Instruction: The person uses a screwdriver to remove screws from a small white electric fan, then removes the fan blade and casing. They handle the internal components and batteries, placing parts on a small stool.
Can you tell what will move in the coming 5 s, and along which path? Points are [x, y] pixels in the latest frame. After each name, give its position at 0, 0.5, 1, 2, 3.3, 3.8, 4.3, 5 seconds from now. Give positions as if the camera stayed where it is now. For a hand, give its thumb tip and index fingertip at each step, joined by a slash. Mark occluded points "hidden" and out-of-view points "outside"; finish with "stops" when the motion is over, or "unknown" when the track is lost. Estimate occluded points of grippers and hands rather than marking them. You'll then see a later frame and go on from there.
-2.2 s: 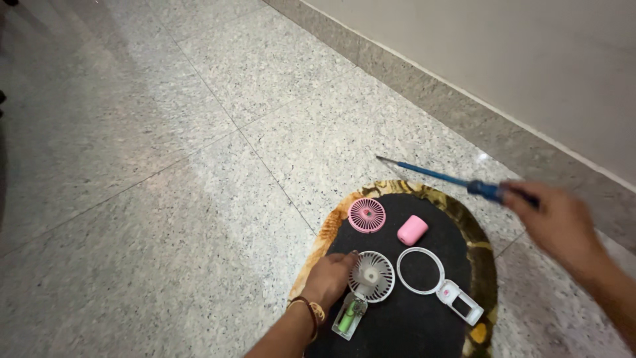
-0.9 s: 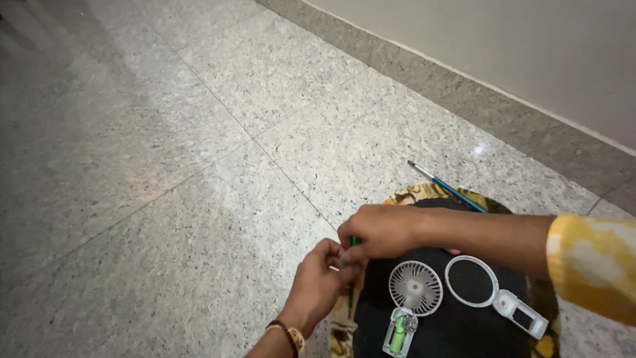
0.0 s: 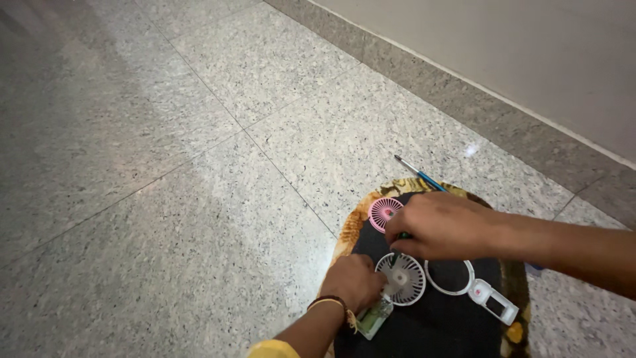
small green screwdriver: [399, 247] [404, 266] [401, 277] [398, 284] [403, 286] [402, 286] stops
left hand: [383, 276]/[372, 277] [377, 282]/[364, 276] [380, 285]/[370, 274] [376, 285]/[371, 274] [387, 285]/[379, 275] [388, 291]/[380, 278] stops
right hand: [397, 251]/[390, 242] [414, 264]/[401, 252] [414, 279]/[403, 266] [425, 285]/[408, 275] [424, 297]/[420, 283] [421, 293]/[424, 284] [408, 297]/[411, 284] [419, 295]/[419, 288]

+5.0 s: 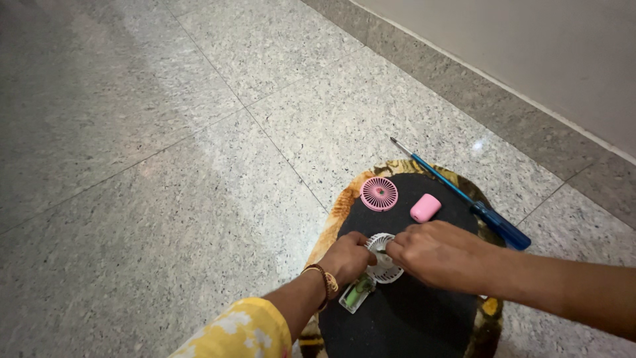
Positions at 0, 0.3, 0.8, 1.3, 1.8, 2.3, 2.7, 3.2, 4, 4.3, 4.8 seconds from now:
small green screwdriver: [385, 252] [386, 249] [388, 245] [417, 246] [408, 252] [397, 250] [401, 263] [385, 260] hidden hidden hidden
left hand: [375, 260]/[372, 248] [375, 259]/[370, 248] [375, 255]/[370, 248] [366, 244]/[362, 243] [357, 242]/[351, 235] [350, 240]/[355, 232] [352, 245]/[360, 228] [353, 245]/[362, 231] [352, 248]/[362, 232] [352, 244]/[362, 233] [351, 250]/[349, 243]
right hand: [404, 260]/[404, 255] [410, 260]/[400, 255] [404, 254]/[405, 243] [416, 257]/[411, 246] [411, 263]/[410, 250] [405, 263]/[410, 252] [406, 275]/[403, 261] [396, 263]/[398, 259] [392, 258]/[389, 249] [390, 252]/[396, 248] [395, 243]/[406, 237]

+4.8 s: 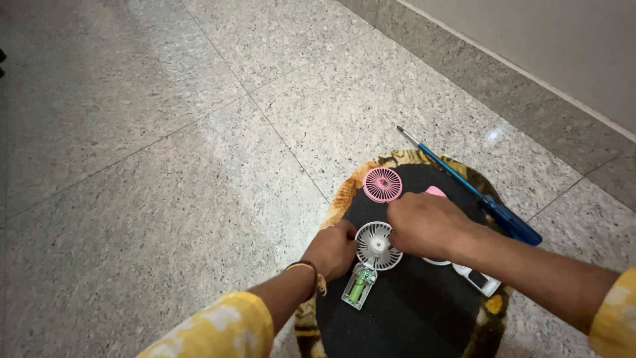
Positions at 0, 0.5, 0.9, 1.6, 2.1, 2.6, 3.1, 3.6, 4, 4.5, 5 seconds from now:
green battery with circuit board: [358, 289] [350, 291] [351, 293] [349, 291] stops
right hand: [399, 237]/[411, 231] [400, 246]/[404, 244] [401, 248]/[386, 245] [394, 248]/[400, 245] [397, 250]/[391, 249] [402, 253]/[386, 241] [383, 249]/[396, 245] [389, 248]/[391, 247] [396, 246]/[381, 246] [397, 253]/[387, 241] [390, 250]/[402, 243]

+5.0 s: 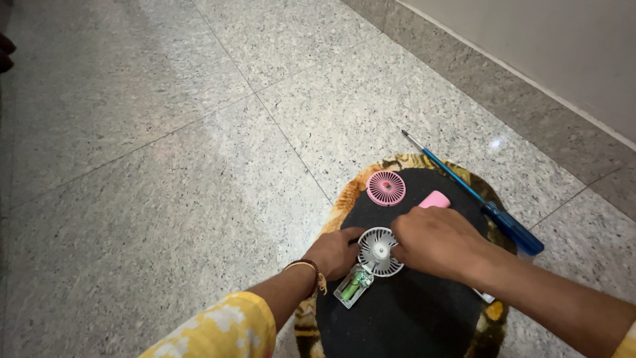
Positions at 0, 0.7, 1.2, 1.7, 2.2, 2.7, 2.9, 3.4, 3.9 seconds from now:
small white fan body with blade: [373, 262] [375, 262] [372, 263] [372, 262] [376, 259] [392, 288] stops
green battery with circuit board: [351, 288] [353, 289] [351, 290] [353, 294] [358, 290] outside outside hidden hidden
left hand: [359, 246]/[364, 234] [361, 246]/[367, 234] [358, 247]/[364, 235] [356, 251]/[361, 234] [353, 264]/[351, 224] [378, 232]/[376, 181] [403, 239]/[403, 165] [516, 339]/[528, 259] outside
right hand: [397, 251]/[409, 244] [406, 249]/[391, 247] [404, 252]/[396, 239] [397, 250]/[394, 243] [412, 247]/[406, 235] [441, 240]/[425, 215] [490, 273]/[451, 221] unknown

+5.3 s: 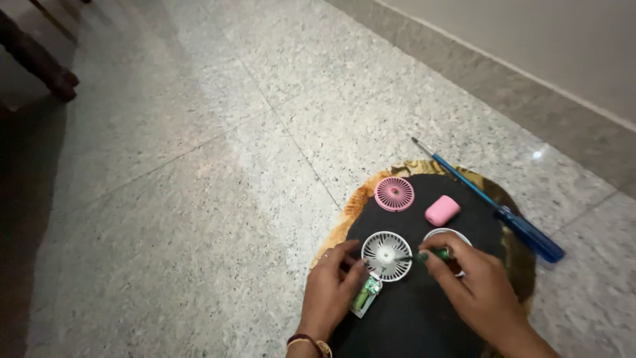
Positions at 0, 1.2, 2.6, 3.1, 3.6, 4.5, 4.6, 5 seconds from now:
small green screwdriver: [427, 257] [422, 292] [403, 288] [421, 281] [430, 307] [432, 306] [435, 300] [402, 327]
small white fan body with blade: [381, 266] [374, 303] [377, 305] stops
green battery with circuit board: [363, 297] [359, 345] [360, 344] [361, 346] [362, 341] stops
left hand: [363, 265]/[355, 248] [351, 294]/[353, 279] [354, 293]/[356, 281] [359, 301]/[354, 286] outside/[352, 313] [368, 355]/[353, 322] stops
right hand: [430, 260]/[429, 249] [425, 287]/[423, 282] [405, 290]/[413, 279] [426, 288]/[426, 276] [437, 303]/[437, 295] [421, 299]/[424, 299] [421, 295]/[423, 297] [385, 333]/[393, 319]

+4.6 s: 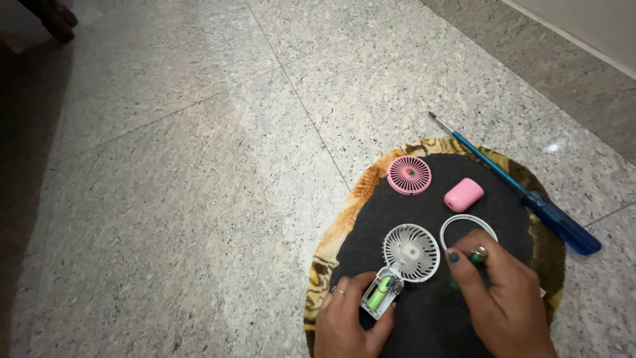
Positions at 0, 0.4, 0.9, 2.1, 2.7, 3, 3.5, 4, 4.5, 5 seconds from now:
small green screwdriver: [469, 263] [427, 286] [414, 288] [410, 293] [426, 283] [432, 279] [426, 302] [430, 296] [411, 303] [435, 305]
green battery with circuit board: [379, 293] [378, 294] [380, 296] [381, 297] [382, 295] [381, 296] [380, 296] [382, 302] [382, 301] [398, 310]
right hand: [453, 255]/[456, 258] [407, 290]/[417, 278] [391, 298]/[405, 275] [388, 296]/[408, 277] [403, 293]/[412, 280] [410, 295]/[416, 278] [392, 316]/[382, 288] [400, 314]/[376, 287] [401, 310]/[377, 280] [409, 315]/[396, 295]

